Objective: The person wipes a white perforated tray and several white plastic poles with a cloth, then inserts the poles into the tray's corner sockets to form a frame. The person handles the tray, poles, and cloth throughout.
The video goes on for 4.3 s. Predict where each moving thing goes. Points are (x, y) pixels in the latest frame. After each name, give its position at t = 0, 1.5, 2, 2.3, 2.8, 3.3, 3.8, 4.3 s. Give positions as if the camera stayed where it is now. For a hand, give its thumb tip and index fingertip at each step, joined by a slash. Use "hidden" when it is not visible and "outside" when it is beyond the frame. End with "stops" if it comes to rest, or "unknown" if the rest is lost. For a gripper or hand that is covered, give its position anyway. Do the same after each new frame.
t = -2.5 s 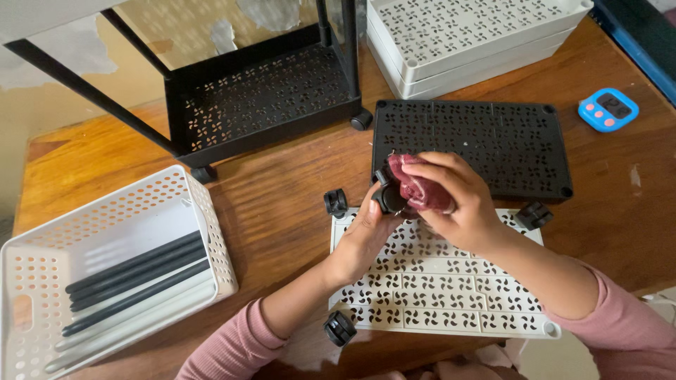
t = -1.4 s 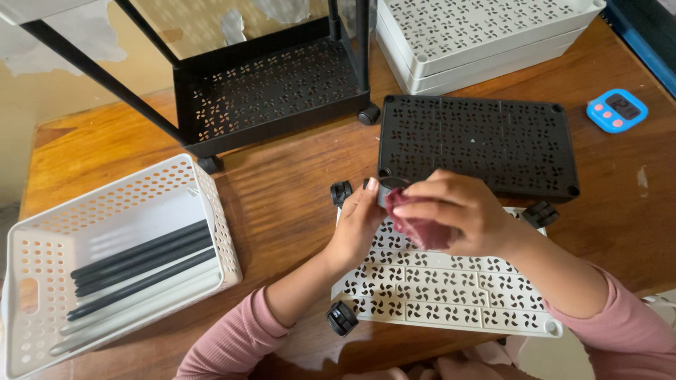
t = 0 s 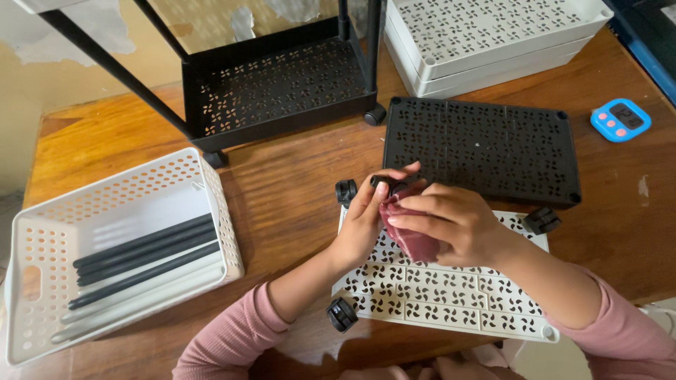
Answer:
maroon striped cloth: (412, 230) (466, 201) (590, 226) (614, 293) (581, 319) (560, 325) (580, 325) (584, 320)
black caster wheel: (391, 187) (428, 191) (539, 214) (565, 290) hidden hidden hidden hidden
left hand: (381, 183)/(403, 176) (417, 203)/(420, 181) (437, 241)/(437, 202) (437, 238)/(438, 203) (438, 242)/(438, 204) (438, 237)/(437, 202) stops
right hand: (408, 247)/(395, 221) (430, 214)/(446, 171) (552, 246)/(569, 191) (578, 317)/(568, 254) (575, 346)/(552, 284) (543, 342)/(523, 290) (573, 347)/(534, 300) (553, 319)/(558, 290)

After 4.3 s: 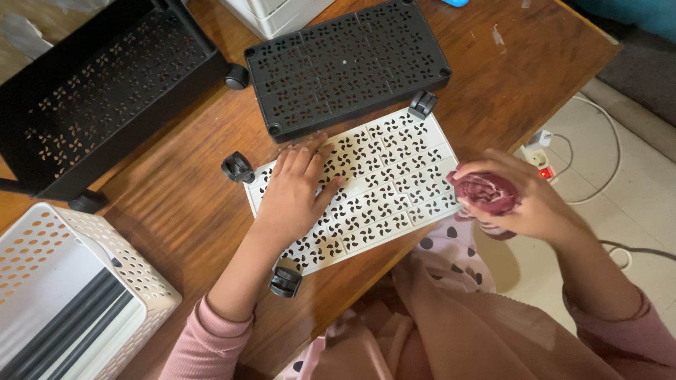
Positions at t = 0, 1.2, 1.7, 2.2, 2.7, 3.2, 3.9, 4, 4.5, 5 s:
maroon striped cloth: (486, 194) (539, 171) (491, 213) (512, 170) (485, 121) (404, 40) (337, 21) (335, 22) (314, 28) (312, 85)
black caster wheel: hidden (470, 189) (463, 200) (448, 233) (448, 233) hidden hidden hidden hidden hidden
black and white rolling cart: (108, 97) (108, 97) (108, 97) (108, 97) (108, 97) (109, 102) (91, 117) (84, 122) (35, 149) (33, 153)
left hand: (340, 179)/(328, 143) (344, 181)/(330, 146) (338, 184)/(325, 149) (320, 195)/(315, 165) (174, 221)/(152, 183) (110, 180)/(97, 164) (84, 189)/(65, 185) (80, 184)/(61, 192) (34, 197)/(26, 204) (69, 200)/(30, 201)
right hand: (464, 205)/(459, 179) (517, 161)/(532, 139) (455, 203)/(467, 185) (497, 164)/(496, 145) (500, 59)/(484, 74) outside/(374, 8) outside outside (284, 26)/outside (299, 107)/(275, 79)

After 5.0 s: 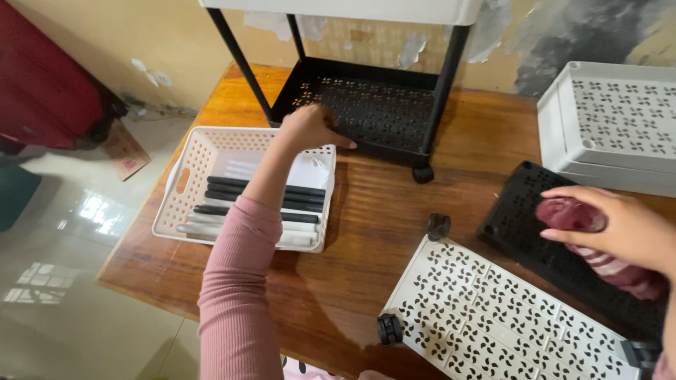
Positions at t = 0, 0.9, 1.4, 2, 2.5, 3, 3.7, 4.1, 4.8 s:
maroon striped cloth: (586, 232) (565, 221) (561, 216) (556, 218) (559, 219) (559, 218) (558, 214) (568, 212) (574, 214)
black and white rolling cart: (359, 108) (339, 106) (310, 102) (275, 94) (256, 88) (258, 87) (263, 87) stops
white plastic basket: (247, 190) (247, 190) (231, 189) (204, 198) (193, 198) (202, 203) stops
left hand: (350, 149)/(330, 129) (342, 144)/(323, 137) (329, 134)/(301, 125) (285, 124)/(263, 106) (264, 119)/(240, 114) (266, 118)/(231, 95) (276, 112)/(246, 82) (441, 212)/(427, 169) (444, 234)/(423, 220)
right hand: (554, 235)/(553, 200) (538, 215)/(537, 191) (534, 211)/(533, 188) (530, 211)/(529, 191) (532, 211)/(534, 190) (535, 210)/(534, 190) (536, 207)/(537, 185) (541, 205)/(545, 183) (547, 207)/(548, 188)

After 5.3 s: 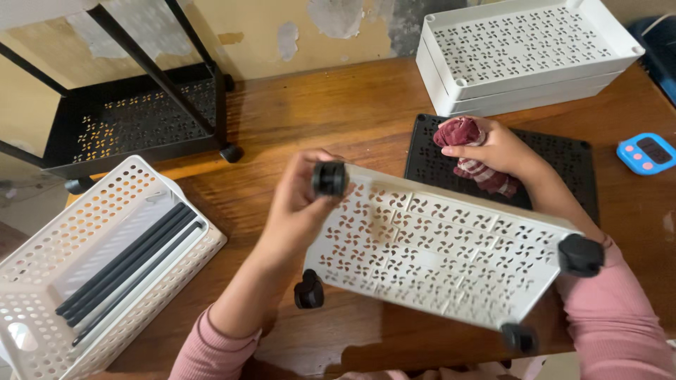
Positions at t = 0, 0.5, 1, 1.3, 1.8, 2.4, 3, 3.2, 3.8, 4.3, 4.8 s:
maroon striped cloth: (470, 151) (469, 156) (467, 157) (470, 155) (468, 155) (464, 156) (461, 155) (461, 154) (463, 154) (462, 159) (456, 159)
black caster wheel: (519, 338) (447, 244) hidden hidden hidden hidden hidden hidden hidden hidden hidden
white perforated tray with wheels: (435, 251) (407, 216) (427, 242) (427, 264) (416, 273) (401, 269) (358, 263) (337, 264) (319, 240) stops
left hand: (342, 200)/(332, 174) (288, 224)/(264, 192) (302, 261)/(325, 245) (311, 285)/(341, 266) (315, 311)/(346, 289) (303, 317)/(332, 288) (262, 336)/(294, 300) (249, 341)/(278, 305) (240, 332)/(265, 286) (203, 297)/(216, 261) (170, 255)/(162, 242)

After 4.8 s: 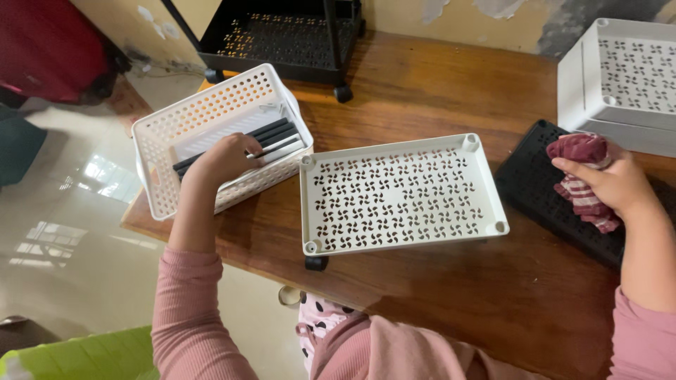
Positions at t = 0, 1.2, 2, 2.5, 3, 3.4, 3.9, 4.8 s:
maroon striped cloth: (582, 177) (577, 171) (458, 129) (462, 124) (476, 113) (539, 79) (551, 70) (461, 121)
white plastic pole: (254, 167) (354, 85) (449, 123) (451, 123) (448, 135) (466, 130) (474, 124) (457, 123)
left hand: (262, 163)/(259, 149) (362, 86)/(371, 43) (450, 143)/(477, 88) (445, 151)/(460, 105) (438, 157)/(451, 133) (445, 162)/(472, 114) (450, 157)/(478, 110) (444, 151)/(468, 101)
right hand: (559, 164)/(565, 153) (578, 145)/(598, 135) (448, 143)/(444, 126) (449, 131)/(452, 112) (455, 124)/(468, 99) (513, 84)/(538, 52) (512, 94)/(537, 55) (446, 135)/(457, 104)

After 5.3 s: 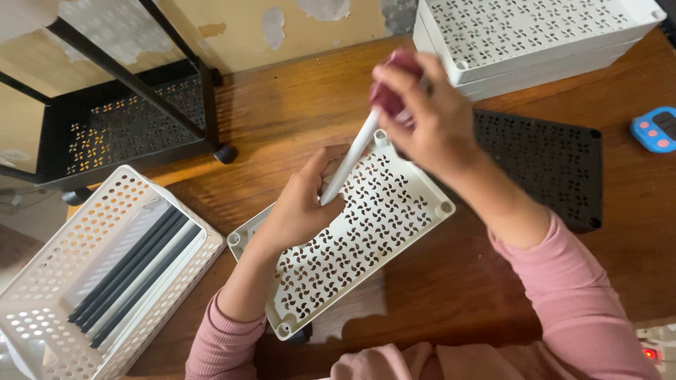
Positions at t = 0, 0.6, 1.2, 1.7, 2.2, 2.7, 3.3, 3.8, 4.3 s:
maroon striped cloth: (395, 87) (407, 107) (399, 98) (383, 117) (350, 146) (342, 159) (334, 170) (364, 122) (417, 72)
white plastic pole: (359, 146) (362, 146) (367, 143) (381, 110) (374, 102) (351, 86) (343, 140) (368, 137) (376, 136)
left hand: (340, 200)/(347, 150) (335, 204)/(343, 155) (338, 206)/(351, 154) (344, 193)/(354, 152) (320, 164)/(330, 193) (328, 174)/(344, 144) (350, 198)/(346, 181) (355, 214)/(352, 162) (340, 204)/(367, 172)
right hand: (366, 100)/(374, 68) (375, 108)/(388, 64) (370, 127)/(375, 71) (364, 130)/(353, 109) (345, 154)/(324, 135) (328, 166)/(303, 174) (337, 173)/(326, 168) (356, 133)/(362, 118) (396, 90)/(410, 71)

